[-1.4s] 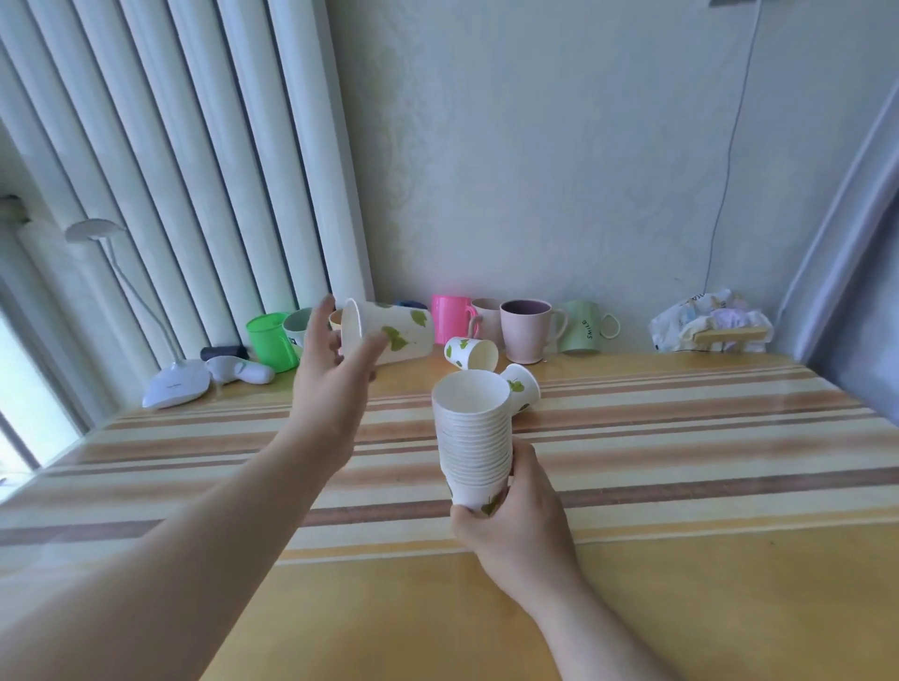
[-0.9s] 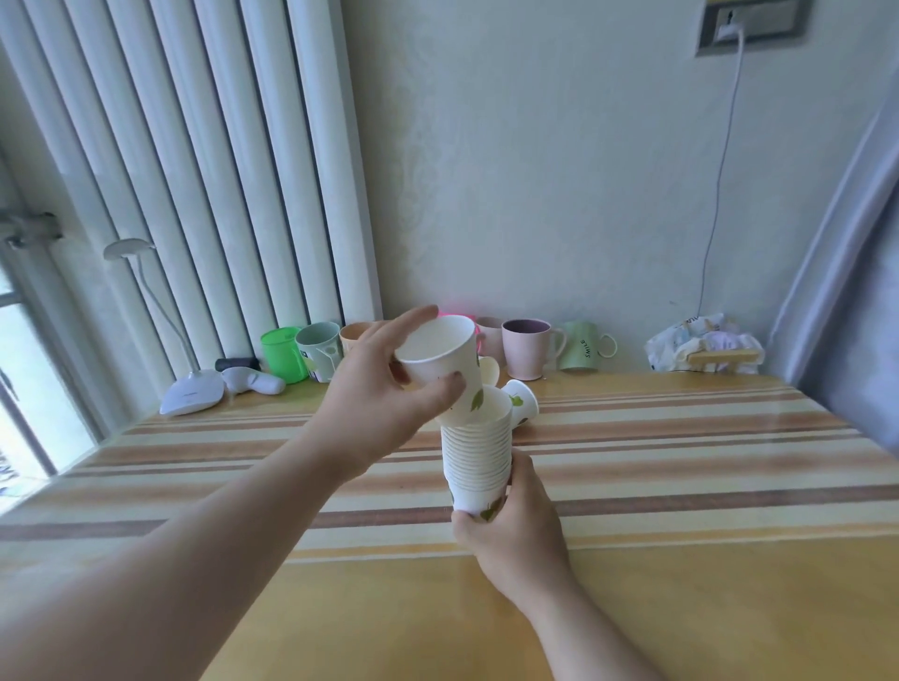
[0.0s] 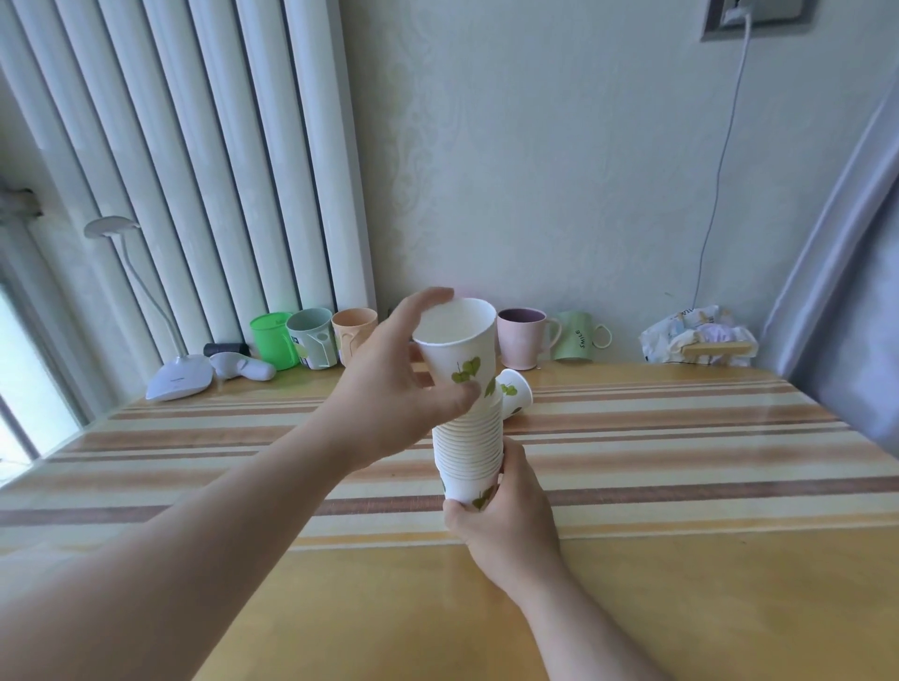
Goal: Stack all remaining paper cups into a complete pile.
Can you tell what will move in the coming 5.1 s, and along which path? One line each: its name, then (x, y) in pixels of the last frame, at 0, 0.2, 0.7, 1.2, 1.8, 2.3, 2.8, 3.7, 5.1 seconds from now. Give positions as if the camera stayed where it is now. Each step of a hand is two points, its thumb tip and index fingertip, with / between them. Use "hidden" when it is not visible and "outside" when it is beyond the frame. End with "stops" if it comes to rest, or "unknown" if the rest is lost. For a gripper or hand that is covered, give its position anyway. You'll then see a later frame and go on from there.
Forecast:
stack of white paper cups: (469, 447) (469, 442) (465, 433) (438, 429) (436, 429) (432, 423) (430, 425) (446, 435) (507, 425)
white paper cup with green leaves: (459, 350) (467, 383) hidden hidden hidden hidden hidden hidden hidden
white paper cup with green leaves: (514, 392) (514, 392) (514, 392) (514, 392) (509, 339) (435, 370) hidden hidden hidden
white paper cup with green leaves: (469, 356) (469, 356) (469, 356) (469, 356) (469, 356) (469, 356) (469, 356) (465, 334) hidden
left hand: (473, 392)/(453, 297) (480, 406)/(469, 328) (469, 493)/(442, 444) (444, 490)/(424, 435) (445, 493)/(426, 435) (443, 490)/(420, 431) (438, 484)/(417, 427) (460, 508)/(435, 438) (487, 541)/(475, 495)
right hand: (451, 505)/(475, 452) (451, 506)/(474, 451) (475, 516)/(463, 451) (504, 392)/(549, 384) (506, 327)/(520, 328) (411, 362)/(443, 312) (472, 350)/(486, 333) (446, 322)/(472, 247) (504, 554)/(538, 497)

